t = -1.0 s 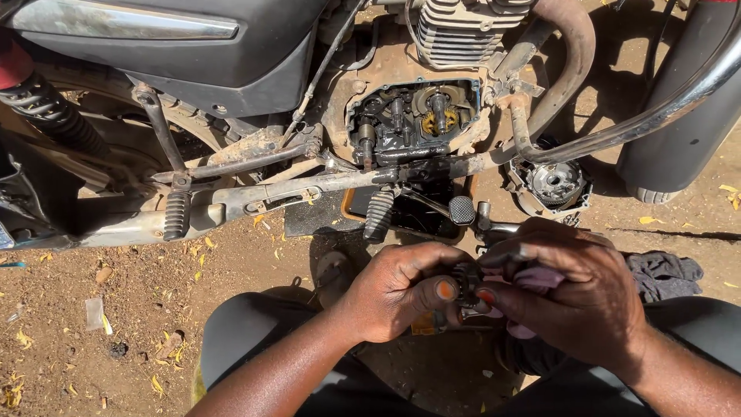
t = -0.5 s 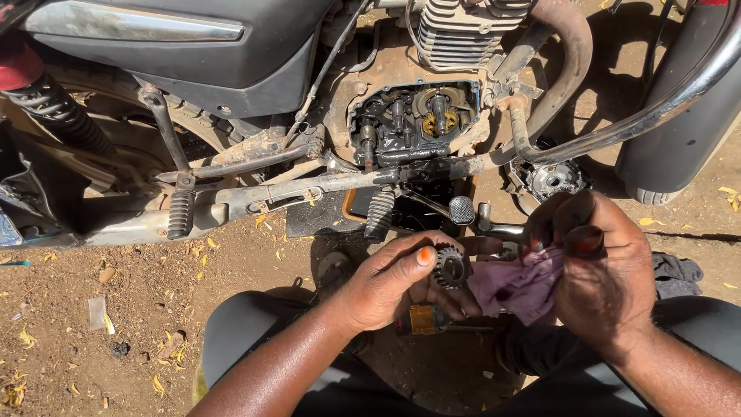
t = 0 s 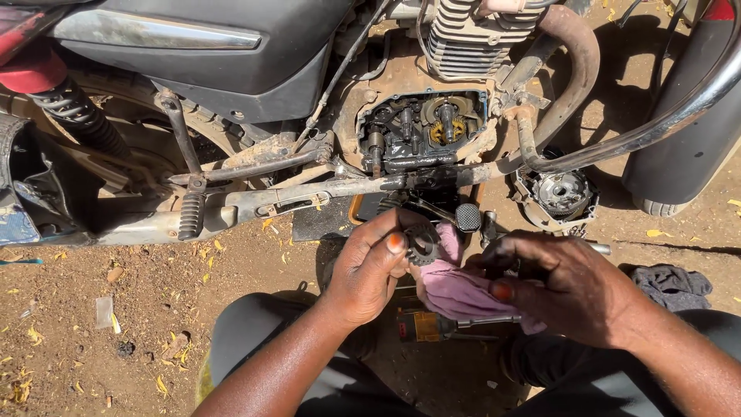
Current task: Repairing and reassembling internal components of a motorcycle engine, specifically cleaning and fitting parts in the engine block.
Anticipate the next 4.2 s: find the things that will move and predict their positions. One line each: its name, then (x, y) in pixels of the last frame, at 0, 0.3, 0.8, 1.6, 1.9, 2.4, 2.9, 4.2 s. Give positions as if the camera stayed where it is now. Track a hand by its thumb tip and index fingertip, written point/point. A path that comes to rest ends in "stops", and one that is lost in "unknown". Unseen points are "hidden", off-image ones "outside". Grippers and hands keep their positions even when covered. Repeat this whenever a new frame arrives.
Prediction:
small dark metal gear: (421, 243) (344, 201) (382, 266) (367, 263) (371, 265) (411, 322) (417, 291) (443, 268)
pink cloth rag: (469, 292) (460, 287) (391, 309) (416, 300) (417, 312) (443, 322) (487, 298) (490, 309)
left hand: (395, 236)/(425, 226) (309, 194)/(348, 182) (351, 249)/(406, 244) (338, 246)/(393, 250) (338, 253)/(392, 259) (390, 330)/(429, 304) (408, 299)/(439, 274) (428, 253)/(449, 252)
right hand: (491, 276)/(487, 260) (537, 284)/(521, 276) (465, 277)/(445, 250) (511, 301)/(498, 280) (488, 292)/(481, 280) (454, 289)/(439, 286) (540, 255)/(515, 240) (484, 276)/(483, 263)

